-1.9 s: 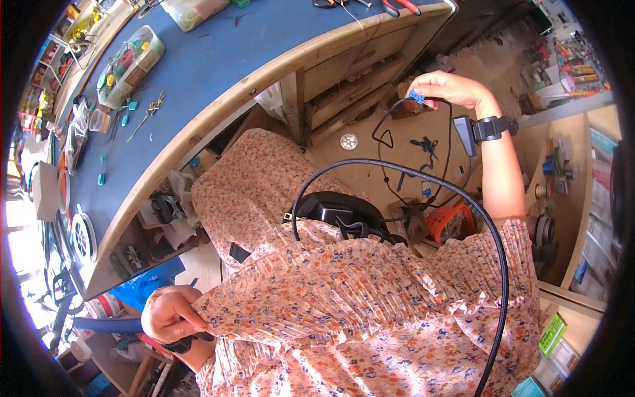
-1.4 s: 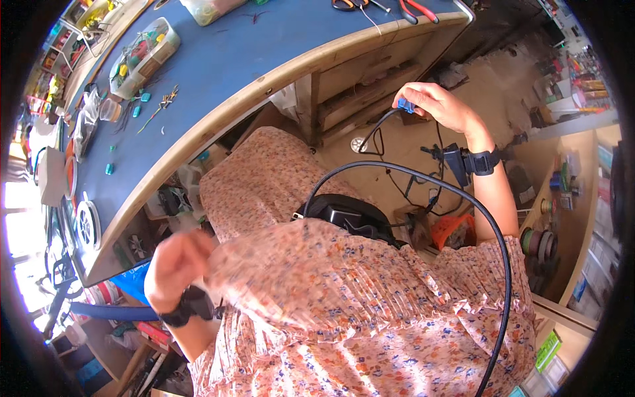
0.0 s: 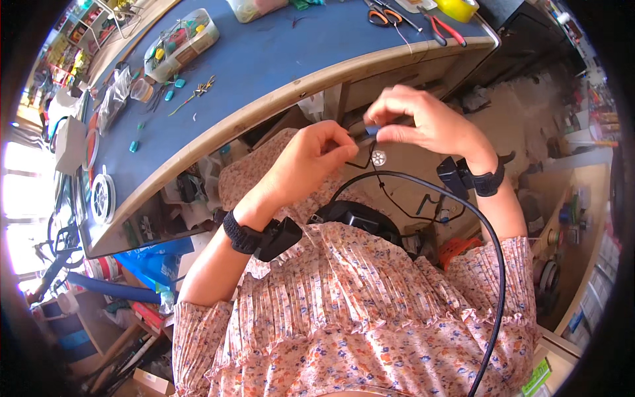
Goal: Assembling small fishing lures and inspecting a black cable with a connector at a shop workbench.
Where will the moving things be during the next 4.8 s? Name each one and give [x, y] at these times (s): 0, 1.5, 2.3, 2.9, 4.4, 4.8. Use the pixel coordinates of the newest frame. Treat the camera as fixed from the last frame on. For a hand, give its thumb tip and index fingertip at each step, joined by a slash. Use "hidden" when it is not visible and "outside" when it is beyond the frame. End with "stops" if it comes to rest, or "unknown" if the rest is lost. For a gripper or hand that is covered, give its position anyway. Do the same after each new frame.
black cable with blue clip: [371, 149] [414, 82] [536, 96] [551, 131] hidden hidden
left hand: [353, 151]/[348, 152] [371, 121]/[365, 122] [451, 117]/[440, 123] [456, 201]/[452, 195] [98, 193]/[115, 174] [73, 321]/[81, 269]
right hand: [382, 132]/[378, 117] [497, 125]/[481, 114] [567, 156]/[557, 117] [581, 273]/[586, 275] unknown

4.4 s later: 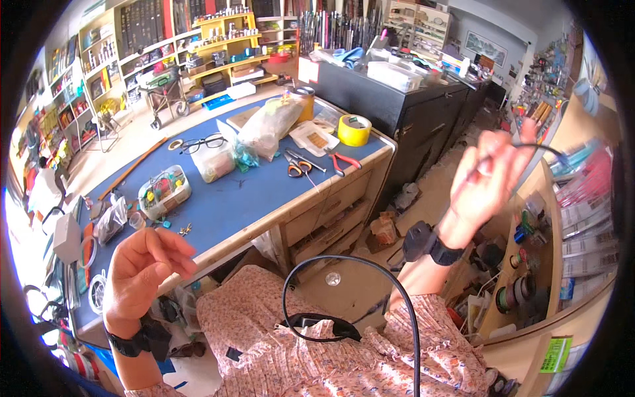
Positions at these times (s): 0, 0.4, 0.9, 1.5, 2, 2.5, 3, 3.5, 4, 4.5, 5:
black cable with blue clip: [538, 146] [463, 231] [382, 283] [470, 313] [486, 227] [470, 130] [465, 209] [479, 309] [462, 353] [461, 327] [411, 299]
left hand: [165, 266]/[162, 265] [143, 308]/[140, 299] [315, 323]/[316, 267] [420, 335]/[438, 305] [389, 276]/[391, 250] [334, 231]/[325, 216] [388, 218]/[376, 208] [442, 300]/[447, 286] [435, 350]/[451, 324] [421, 340]/[435, 309] [457, 375]/[469, 357]
right hand: [514, 152]/[522, 124] [414, 214]/[392, 204] [320, 269]/[294, 268] [505, 314]/[504, 347] [405, 218]/[396, 234] [375, 112]/[371, 115] [364, 146]/[358, 144] [540, 280]/[529, 303] [532, 338]/[518, 355] [516, 329]/[503, 341] [521, 330]/[509, 345]

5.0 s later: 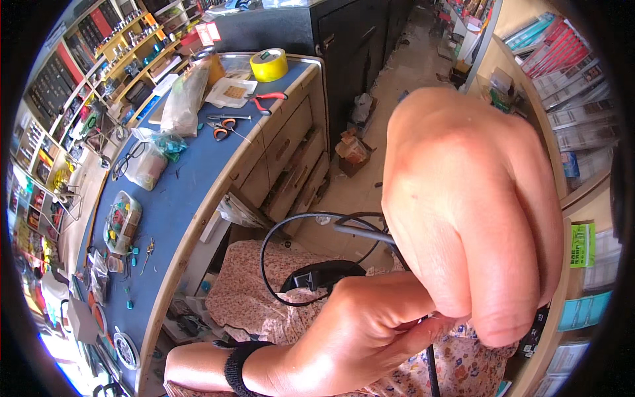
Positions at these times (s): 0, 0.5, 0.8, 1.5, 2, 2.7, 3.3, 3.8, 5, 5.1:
black cable with blue clip: [369, 233] [370, 239] [374, 247] [336, 298] [336, 298] [336, 298] [336, 298] [336, 298] [277, 196] [284, 191]
thin fishing line with small metal swivel: hidden hidden hidden hidden [127, 271] hidden hidden [152, 239] hidden hidden
left hand: [456, 333]/[470, 303] [454, 322]/[468, 297] [451, 327]/[465, 300] [308, 287]/[331, 280] [120, 283]/[133, 279] [162, 280]/[162, 278] [169, 272]/[171, 274] [150, 269]/[155, 274] [243, 307]/[244, 310] [244, 305]/[244, 307]
right hand: [540, 282]/[521, 304] [537, 313]/[521, 331] [536, 306]/[517, 327] [154, 130]/[164, 119] [156, 288]/[169, 298] [163, 262]/[169, 258] [170, 241]/[172, 236] [183, 71]/[185, 78] [314, 233]/[314, 244] [312, 228]/[314, 237]

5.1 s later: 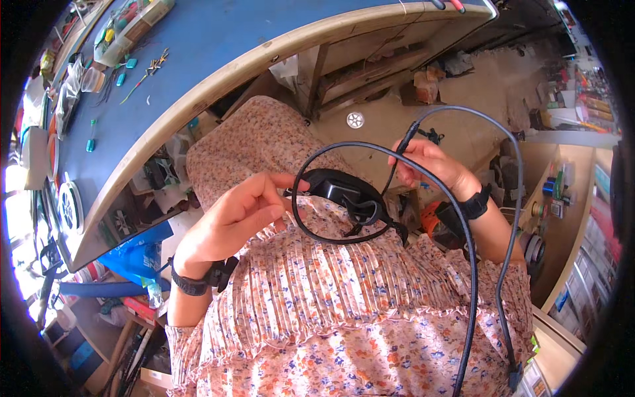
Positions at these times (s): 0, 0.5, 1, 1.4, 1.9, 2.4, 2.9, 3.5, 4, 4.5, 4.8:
black cable with blue clip: [519, 169] [524, 179] [561, 333] stops
left hand: [277, 208]/[277, 211] [296, 189]/[299, 193] [258, 216]/[257, 220] [230, 232]/[230, 237] [237, 239]/[240, 240] [232, 286]/[233, 279] [241, 265]/[244, 259] [253, 237]/[255, 237] [249, 242]/[246, 243] [243, 249]/[235, 249] [231, 249]/[231, 246]
right hand: [402, 155]/[391, 162] [402, 174]/[406, 185] [334, 197]/[311, 185] [335, 202]/[333, 194] [360, 209]/[358, 199] [342, 189]/[336, 180] [346, 188]/[348, 181] [390, 213]/[392, 208] [448, 184]/[452, 180] [466, 232]/[464, 250] [501, 196]/[440, 227]

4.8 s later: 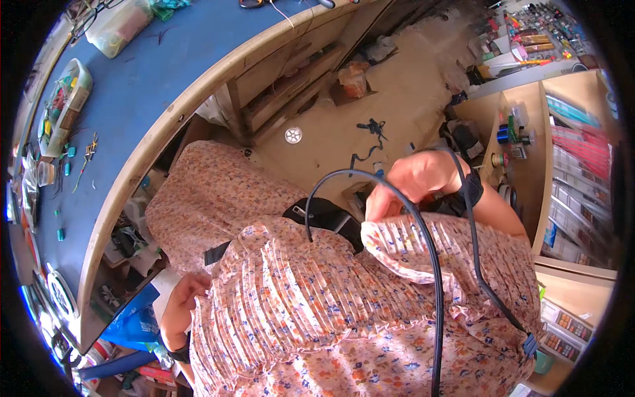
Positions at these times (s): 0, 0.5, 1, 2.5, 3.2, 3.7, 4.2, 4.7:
left hand: [205, 295]/[205, 293] [174, 276]/[174, 279] [164, 276]/[164, 276] [259, 254]/[258, 249] [277, 322]/[280, 319] [120, 210]/[133, 218] [149, 164]/[165, 167] [448, 251]/[443, 254]
right hand: [422, 176]/[373, 224] [384, 256]/[361, 263] [398, 271]/[404, 256] unknown

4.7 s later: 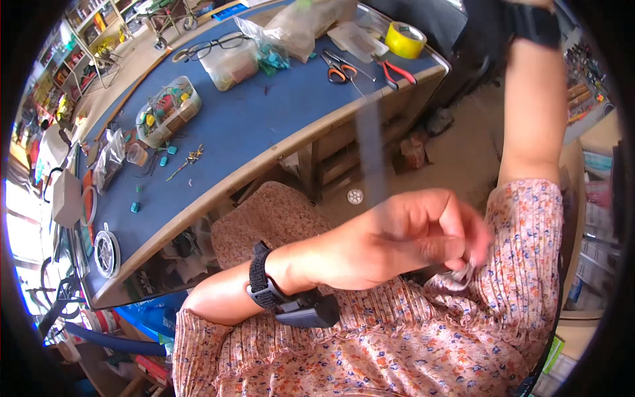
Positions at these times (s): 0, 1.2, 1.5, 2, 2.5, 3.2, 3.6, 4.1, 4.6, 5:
black cable with blue clip: [546, 352] hidden hidden hidden [501, 379] [506, 290] [506, 290] [506, 290] hidden hidden
left hand: [452, 253]/[449, 256] [375, 226]/[371, 228] [380, 248]/[376, 248] [360, 242]/[351, 244] [286, 260]/[287, 263] [209, 221]/[206, 219] [211, 224]/[211, 223] [215, 230]/[214, 231] [219, 229]/[213, 226] [218, 229]/[225, 223]

